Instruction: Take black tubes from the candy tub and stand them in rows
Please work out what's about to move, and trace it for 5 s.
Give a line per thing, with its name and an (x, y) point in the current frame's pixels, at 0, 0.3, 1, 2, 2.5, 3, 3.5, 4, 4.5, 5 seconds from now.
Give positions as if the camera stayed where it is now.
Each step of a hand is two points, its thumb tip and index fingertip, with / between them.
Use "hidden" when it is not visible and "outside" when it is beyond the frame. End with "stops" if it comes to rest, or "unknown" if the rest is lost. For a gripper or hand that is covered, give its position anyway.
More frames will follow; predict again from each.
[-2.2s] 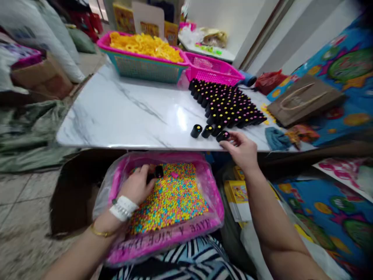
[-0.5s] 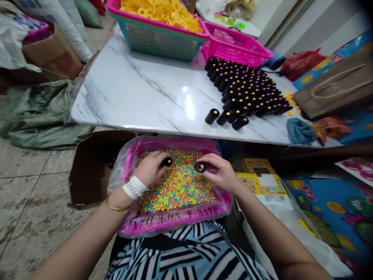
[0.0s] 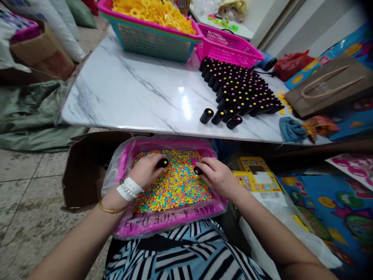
black tube with pink dot: (234, 122) (234, 122) (234, 122) (234, 122) (234, 122) (234, 122) (234, 122) (234, 122) (234, 122) (223, 120)
black tube with pink dot: (198, 170) (200, 172) (224, 159) (247, 119) (247, 119) (247, 119) (247, 119) (247, 119) (247, 119) (230, 121)
black tube with yellow dot: (163, 163) (162, 163) (163, 164) (188, 171) (186, 183) (176, 188) (206, 163) (218, 120) (218, 119) (212, 118)
black tube with yellow dot: (218, 117) (218, 117) (218, 117) (218, 117) (218, 117) (218, 117) (218, 117) (218, 117) (218, 117) (215, 109)
left hand: (165, 168)/(167, 159) (165, 169)/(167, 160) (164, 168)/(167, 161) (165, 169)/(166, 159) (163, 168)/(162, 163) (161, 169)/(161, 165) (161, 168)/(162, 166) (174, 159)/(174, 151) (214, 124)/(204, 96) (218, 129)/(216, 105)
right hand: (203, 173)/(195, 166) (203, 178)/(197, 169) (225, 164)/(223, 153) (190, 174)/(183, 167) (188, 188)/(181, 181) (180, 191)/(171, 189) (205, 167)/(204, 157) (219, 126)/(221, 131) (228, 124)/(255, 113) (217, 126)/(225, 123)

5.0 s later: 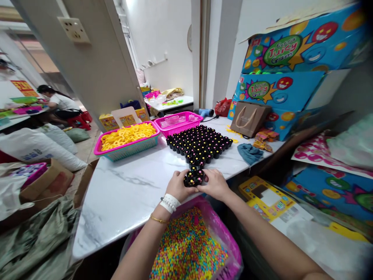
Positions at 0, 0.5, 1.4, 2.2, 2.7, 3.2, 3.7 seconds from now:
black tube with pink dot: (199, 180) (186, 178) hidden hidden hidden hidden hidden
black tube with yellow dot: (191, 182) (180, 175) hidden hidden hidden hidden hidden
black tube with yellow dot: (186, 180) (175, 174) hidden hidden hidden hidden hidden
black tube with yellow dot: (189, 175) (179, 168) hidden hidden hidden hidden hidden
left hand: (198, 190)/(189, 170) (181, 180)/(176, 163) (179, 163)/(170, 147) (180, 177)/(175, 169) (182, 168)/(180, 164) (181, 169)/(177, 165) (177, 241)/(175, 228)
right hand: (197, 186)/(202, 179) (183, 185)/(190, 178) (181, 183)/(183, 182) (181, 183)/(180, 177) (182, 181)/(182, 179) (184, 178)/(184, 174) (190, 194)/(187, 191)

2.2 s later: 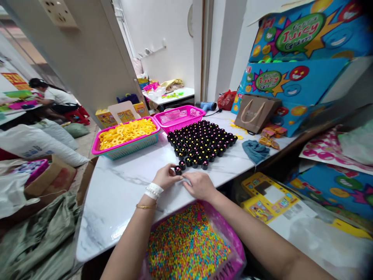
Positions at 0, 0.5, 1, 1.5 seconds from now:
left hand: (183, 177)/(178, 168) (185, 168)/(182, 164) (183, 168)/(179, 164) (182, 245)/(179, 232)
right hand: (184, 183)/(183, 177) (185, 181)/(185, 180) (187, 178)/(187, 174) (194, 196)/(191, 192)

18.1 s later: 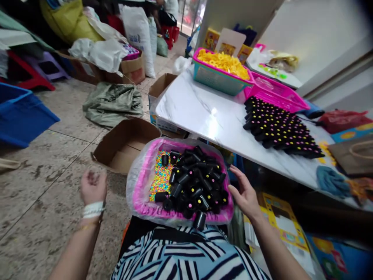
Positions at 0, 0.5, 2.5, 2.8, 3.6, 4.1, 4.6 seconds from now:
pink tub of candy: (182, 183) (182, 183) (181, 173) (186, 192) (186, 189) stops
pile of loose black tubes: (195, 183) (198, 184) (184, 177) (180, 186) (174, 188) (175, 185) (178, 188)
left hand: (106, 173)/(91, 167) (200, 234)/(208, 200) (217, 167)/(217, 160) (213, 186)/(209, 173) (206, 206)/(197, 187) (214, 191)/(200, 183) (211, 193)/(206, 185)
right hand: (228, 185)/(230, 170) (212, 223)/(220, 187) (220, 183)/(219, 170) (230, 187)/(227, 165) (225, 173)/(218, 169) (215, 166)/(212, 164) (210, 174)/(206, 169)

